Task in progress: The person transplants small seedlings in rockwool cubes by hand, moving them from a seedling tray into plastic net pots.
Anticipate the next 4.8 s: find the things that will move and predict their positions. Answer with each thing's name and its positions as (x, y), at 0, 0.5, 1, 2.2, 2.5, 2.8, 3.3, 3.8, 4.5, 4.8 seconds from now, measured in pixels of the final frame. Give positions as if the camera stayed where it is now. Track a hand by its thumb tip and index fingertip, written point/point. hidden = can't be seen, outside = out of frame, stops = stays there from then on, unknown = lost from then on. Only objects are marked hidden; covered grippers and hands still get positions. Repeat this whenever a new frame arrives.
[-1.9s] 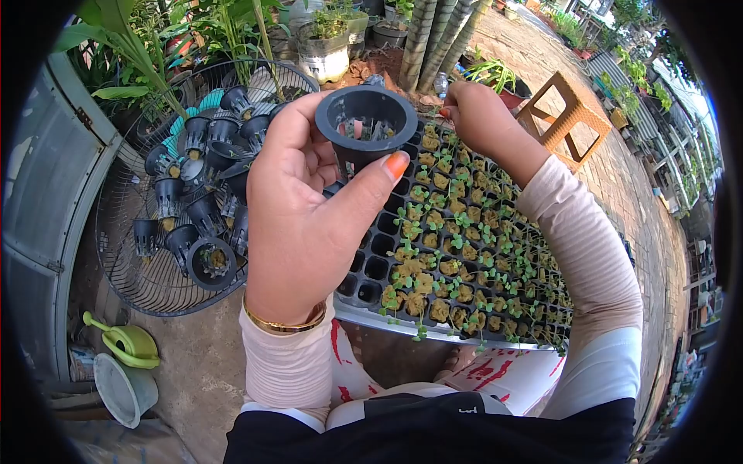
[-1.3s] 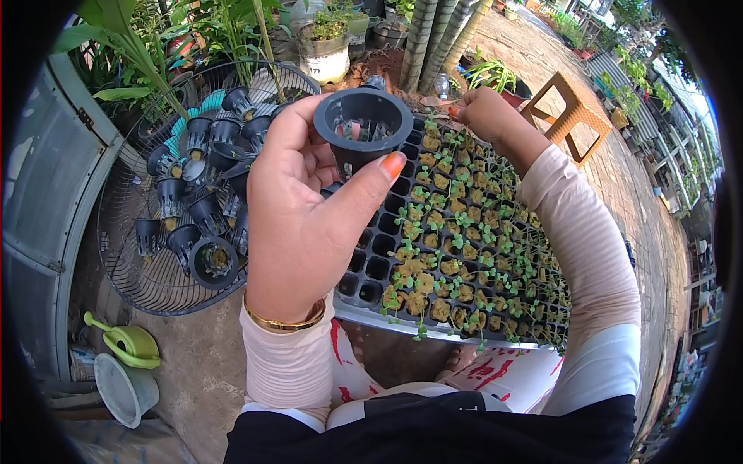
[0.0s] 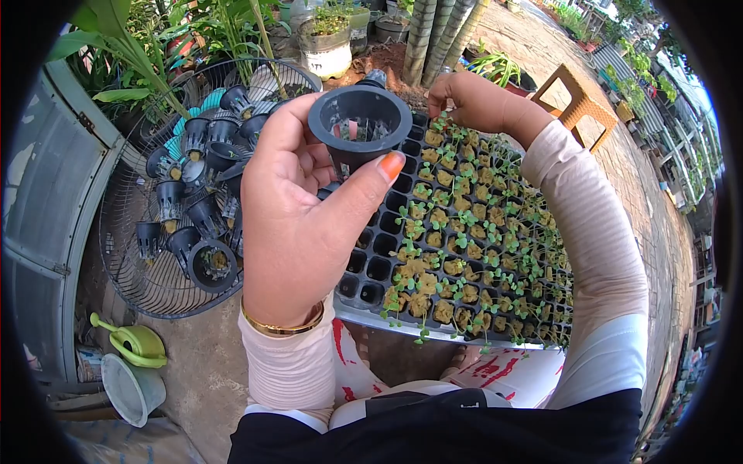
black plastic net pot: (359, 130) (355, 131) hidden (562, 242) (566, 239) (573, 251) (577, 257) (565, 250) stops
seedling in rockwool cube: hidden hidden hidden (616, 280) (612, 316) (608, 312) (613, 308) (620, 312) (611, 328) (616, 328)
right hand: (448, 121)/(439, 114) (456, 92)/(448, 83) (452, 98)/(447, 93) (632, 277)/(620, 257) (609, 325)/(617, 306) (606, 322)/(609, 307) (610, 315)/(617, 297) (613, 321)/(627, 303) (605, 337)/(616, 321) (609, 338)/(620, 320)

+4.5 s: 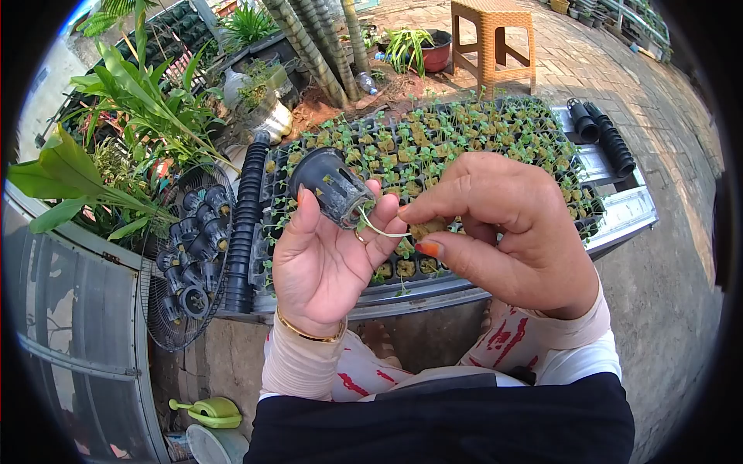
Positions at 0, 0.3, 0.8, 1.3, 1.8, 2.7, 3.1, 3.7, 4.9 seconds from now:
seedling in rockwool cube: (427, 230) (436, 226) (434, 229) (432, 205) (407, 216) (396, 225) (412, 196) (389, 182) (393, 186)
left hand: (292, 194)/(346, 172) (290, 193)/(343, 171) (291, 198)/(341, 169) (281, 204)/(332, 167) (289, 204)/(327, 168) (291, 208)/(333, 166) (295, 206)/(333, 169) (319, 197)/(347, 164) (337, 191)/(355, 171)
right hand: (436, 245)/(419, 217) (440, 243)/(427, 214) (442, 245)/(423, 217) (443, 219)/(428, 188) (424, 231)/(408, 199) (407, 241)/(385, 207) (426, 210)/(413, 179) (400, 200)/(398, 170) (409, 200)/(406, 179)

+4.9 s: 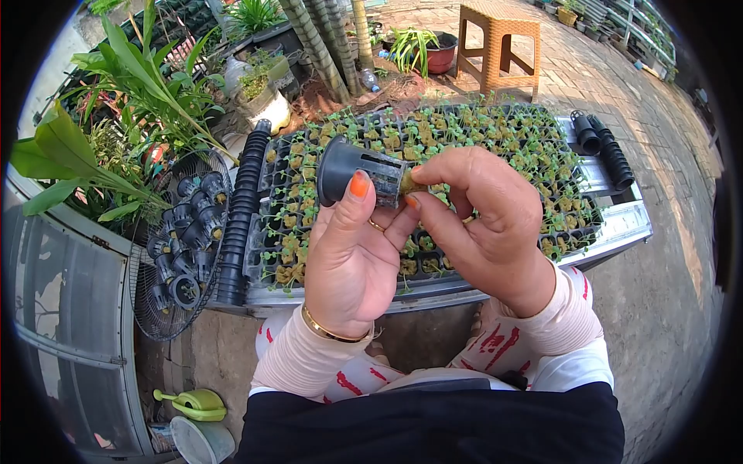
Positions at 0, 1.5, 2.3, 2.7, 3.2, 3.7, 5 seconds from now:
black plastic net pot: (361, 175) (368, 178) (383, 178) (375, 196) (371, 190) (375, 185) (395, 208)
seedling in rockwool cube: (411, 182) (417, 193) (428, 193) (423, 203) (420, 207) (425, 204) (426, 212)
left hand: (354, 183)/(372, 163) (356, 188)/(385, 172) (385, 214)/(372, 140) (379, 235)/(378, 143) (364, 230)/(375, 158) (363, 215)/(383, 154) (407, 250)/(383, 160)
right hand: (425, 197)/(426, 176) (440, 208)/(439, 185) (444, 207)/(444, 176) (436, 218)/(440, 188) (427, 224)/(433, 196) (445, 220)/(446, 195) (459, 221)/(462, 206)

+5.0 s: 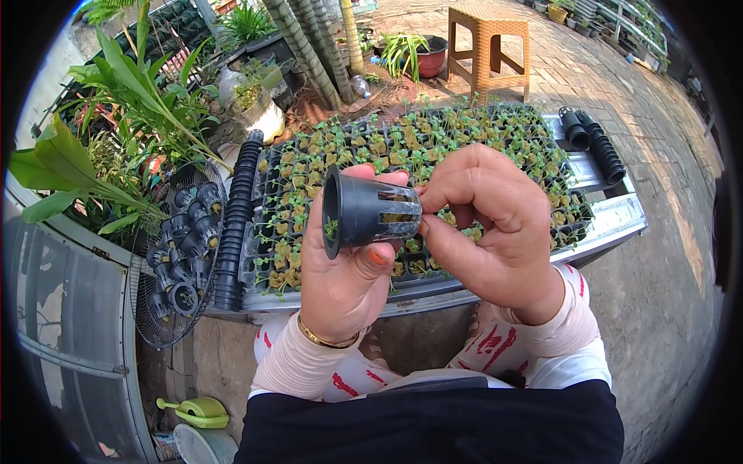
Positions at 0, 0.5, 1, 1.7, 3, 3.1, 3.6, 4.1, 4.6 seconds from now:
black plastic net pot: (370, 211) (383, 225) (436, 164) (423, 171) (391, 169) (359, 160) (148, 206) (126, 270) (144, 280)
seedling in rockwool cube: (401, 215) (385, 218) (428, 184) (415, 192) (381, 193) (349, 188) hidden hidden hidden
left hand: (380, 250)/(360, 167) (402, 236)/(357, 174) (386, 219)/(383, 172) (384, 216)/(411, 186) (357, 212)/(374, 194) (320, 209)/(340, 182) (150, 221)/(147, 198) (131, 269)/(131, 269) (152, 276)/(151, 284)
right hand: (435, 221)/(435, 207) (433, 257)/(416, 170) (456, 171)/(441, 118) (439, 168)/(422, 127) (389, 172)/(394, 123) (355, 168)/(363, 114) (129, 218)/(154, 188) (128, 269)/(137, 260) (139, 286)/(151, 271)

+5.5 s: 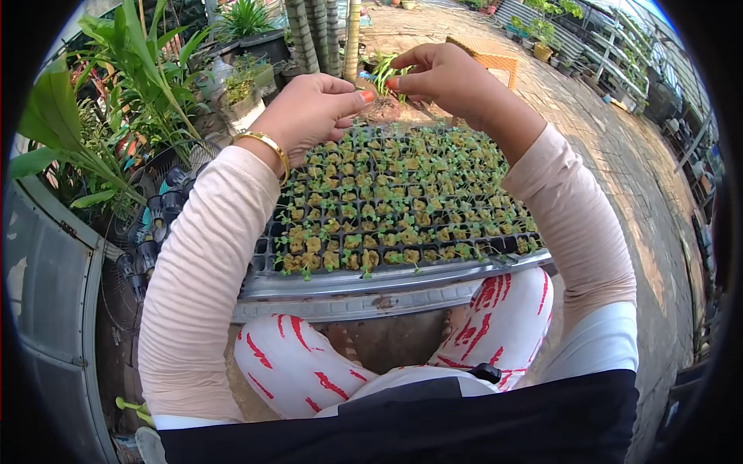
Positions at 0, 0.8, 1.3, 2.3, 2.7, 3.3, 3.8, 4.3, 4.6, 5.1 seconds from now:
black plastic net pot: hidden hidden (589, 203) (244, 130) (205, 164) (199, 179) (198, 183) (198, 187) (193, 191) (185, 193)
left hand: (374, 96)/(358, 100) (597, 195)/(583, 178) (582, 199)/(582, 173) (264, 137)/(251, 114) (215, 166)/(205, 142) (202, 182)/(194, 148) (203, 187)/(193, 153) (202, 192)/(192, 153) (195, 197)/(186, 158) (187, 199)/(179, 160)
right hand: (390, 86)/(395, 71) (568, 194)/(583, 192) (581, 209)/(593, 195) (348, 78)/(348, 107) (276, 174)/(280, 172) (277, 268)/(280, 260) (281, 270)/(283, 267) (301, 287)/(290, 279) (300, 289)/(288, 278) (297, 291)/(284, 277)

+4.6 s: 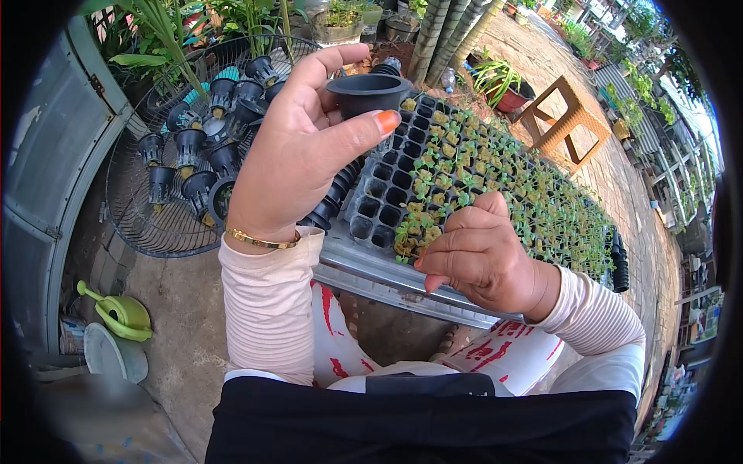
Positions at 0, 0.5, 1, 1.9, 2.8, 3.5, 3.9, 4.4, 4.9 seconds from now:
black plastic net pot: (368, 104) (358, 100) (361, 100) (346, 107) (429, 138) (544, 232) (582, 211) (599, 243) (594, 265)
seedling in rockwool cube: hidden hidden hidden hidden (497, 112) (568, 200) (629, 213) (646, 220) (626, 224)
left hand: (386, 117)/(369, 56) (375, 113)/(359, 51) (381, 116)/(359, 47) (368, 130)/(346, 47) (453, 157)/(434, 84) (559, 266)/(547, 176) (600, 240)/(579, 155) (608, 203)/(602, 218) (612, 212)/(606, 228)
right hand: (432, 284)/(430, 269) (423, 283)/(422, 265) (478, 244)/(483, 231) (424, 249)/(424, 240) (512, 120)/(498, 109) (567, 221)/(570, 182) (629, 230)/(631, 197) (646, 233)/(651, 206) (619, 239)/(632, 218)

